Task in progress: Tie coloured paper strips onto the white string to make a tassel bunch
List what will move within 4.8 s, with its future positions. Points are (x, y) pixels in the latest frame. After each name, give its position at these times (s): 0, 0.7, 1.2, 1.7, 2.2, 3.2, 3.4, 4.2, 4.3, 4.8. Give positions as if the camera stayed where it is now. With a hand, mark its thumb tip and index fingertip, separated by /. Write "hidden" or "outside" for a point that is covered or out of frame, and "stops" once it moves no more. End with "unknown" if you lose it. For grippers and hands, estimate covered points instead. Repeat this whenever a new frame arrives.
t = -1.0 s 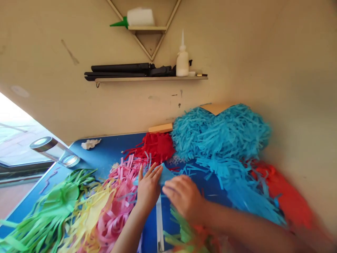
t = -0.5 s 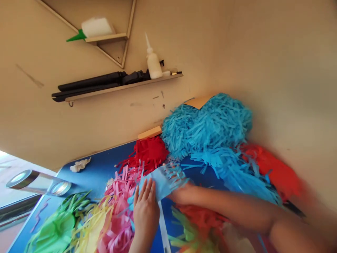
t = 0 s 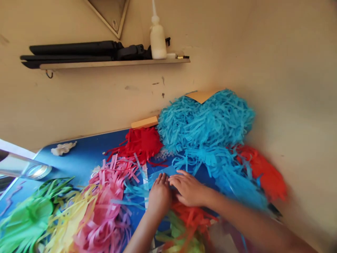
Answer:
left hand: (166, 189)/(169, 179) (155, 179)/(154, 182) (155, 179)/(153, 181) (157, 182)/(162, 179) (157, 183)/(161, 180) (154, 178)/(158, 176) (160, 179)/(160, 178) (154, 180)/(153, 183) (155, 179)/(153, 182) (155, 179)/(159, 179)
right hand: (180, 189)/(175, 183) (169, 171)/(173, 172) (169, 170)/(173, 171) (175, 170)/(174, 167) (175, 177)/(169, 173) (172, 170)/(172, 169) (170, 173)/(172, 174) (175, 171)/(177, 171) stops

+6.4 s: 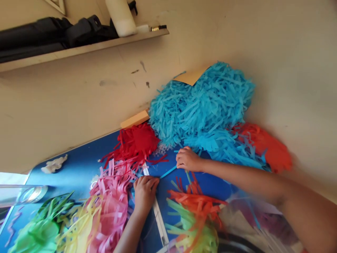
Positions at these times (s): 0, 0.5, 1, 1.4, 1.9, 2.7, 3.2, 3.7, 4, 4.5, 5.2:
blue fringed paper strip: (168, 172) (168, 171) (165, 171) (157, 184) (171, 242) (158, 231) (165, 230) (175, 233) (174, 238) (174, 242) (172, 219)
left hand: (157, 180)/(159, 180) (158, 177)/(160, 177) (164, 175)/(167, 177) (150, 189)/(157, 186) (154, 219)/(156, 211) (144, 208)/(145, 204) (160, 197)/(161, 195) (172, 201)/(176, 203) (176, 206)/(174, 206) (178, 210)/(178, 208) (177, 204)/(180, 206)
right hand: (177, 166)/(178, 167) (176, 164)/(178, 164) (168, 170)/(171, 172) (154, 187)/(161, 193) (154, 226)/(161, 208) (172, 150)/(170, 151) (170, 176)/(169, 177) (176, 197)/(177, 194) (177, 203)/(177, 197) (179, 204)/(180, 206) (182, 203)/(180, 209)

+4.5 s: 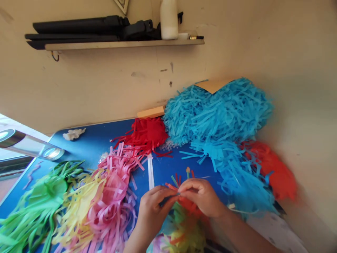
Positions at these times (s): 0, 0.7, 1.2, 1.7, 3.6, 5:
blue fringed paper strip: (168, 222) (170, 204) (167, 219) (171, 221) hidden (165, 227)
red fringed paper strip: (150, 132) (150, 132) (150, 132) (150, 132) (150, 132) (128, 172)
multicoloured tassel bunch: (184, 225) (184, 225) (184, 225) (184, 225) (183, 217) (183, 217)
white string: (237, 209) (237, 209) (228, 193) (220, 179) (246, 185) (202, 205)
left hand: (178, 197)/(177, 196) (176, 193)/(178, 196) (169, 188)/(167, 194) (172, 193)/(169, 191) (188, 219)/(184, 217) (126, 157)/(125, 139)
right hand: (178, 193)/(178, 195) (182, 193)/(179, 197) (201, 174)/(200, 177) (179, 197)/(182, 201) (268, 127)/(262, 126) (159, 168)/(146, 172)

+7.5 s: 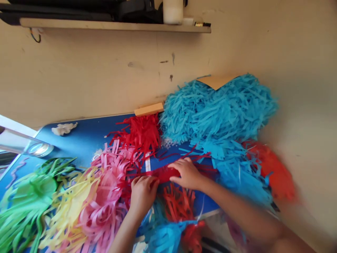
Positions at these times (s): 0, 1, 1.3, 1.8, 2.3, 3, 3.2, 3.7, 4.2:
red fringed paper strip: (164, 174) (165, 173) (170, 169) (166, 170) (165, 169) (165, 168) (169, 166) (166, 167) (166, 169)
left hand: (157, 179)/(158, 180) (156, 172)/(153, 176) (159, 176)/(161, 175) (158, 177)/(160, 175) (155, 173)/(156, 177) (156, 169)/(153, 172) (157, 171)/(161, 170) (159, 170)/(162, 170) (155, 171)/(155, 174)
right hand: (172, 179)/(169, 169) (168, 164)/(174, 166) (176, 161)/(176, 159) (177, 169)/(172, 166) (174, 166)/(176, 167) (175, 162)/(178, 162) (178, 160)/(177, 158) (171, 167)/(173, 165) (177, 165)/(180, 165)

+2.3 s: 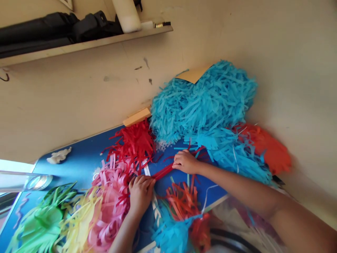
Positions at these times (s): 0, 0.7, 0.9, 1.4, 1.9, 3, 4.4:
left hand: (154, 179)/(156, 182) (155, 174)/(154, 178) (156, 176)/(160, 174) (157, 175)/(161, 174) (154, 177)/(155, 179) (164, 175)/(163, 174) (158, 178)/(159, 178)
right hand: (172, 167)/(174, 167) (173, 163)/(176, 162) (175, 160)/(174, 159) (169, 168)/(171, 167) (175, 165)/(178, 165) (171, 166)/(174, 166) (178, 164)/(180, 165)

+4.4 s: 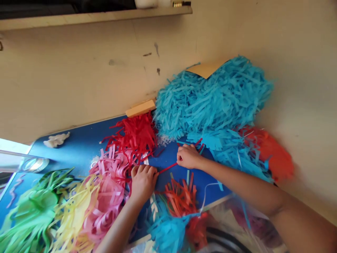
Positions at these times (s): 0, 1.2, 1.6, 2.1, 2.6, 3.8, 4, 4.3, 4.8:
red fringed paper strip: (167, 169) (165, 166) (174, 196) (174, 223) (117, 229) (158, 233) (158, 239) (168, 202) (168, 202)
left hand: (158, 172)/(159, 172) (163, 168)/(164, 172) (153, 190)/(160, 185) (155, 200)/(159, 200) (98, 221)/(101, 214) (166, 191)/(170, 192) (168, 194)/(173, 195) (170, 196)/(171, 194) (172, 198)/(173, 193)
right hand: (179, 160)/(181, 162) (167, 167)/(169, 166) (157, 189)/(162, 191) (157, 199)/(159, 186) (171, 146)/(167, 146) (169, 189)/(171, 187) (172, 190)/(171, 189) (174, 189)/(173, 189) (174, 191)/(173, 193)

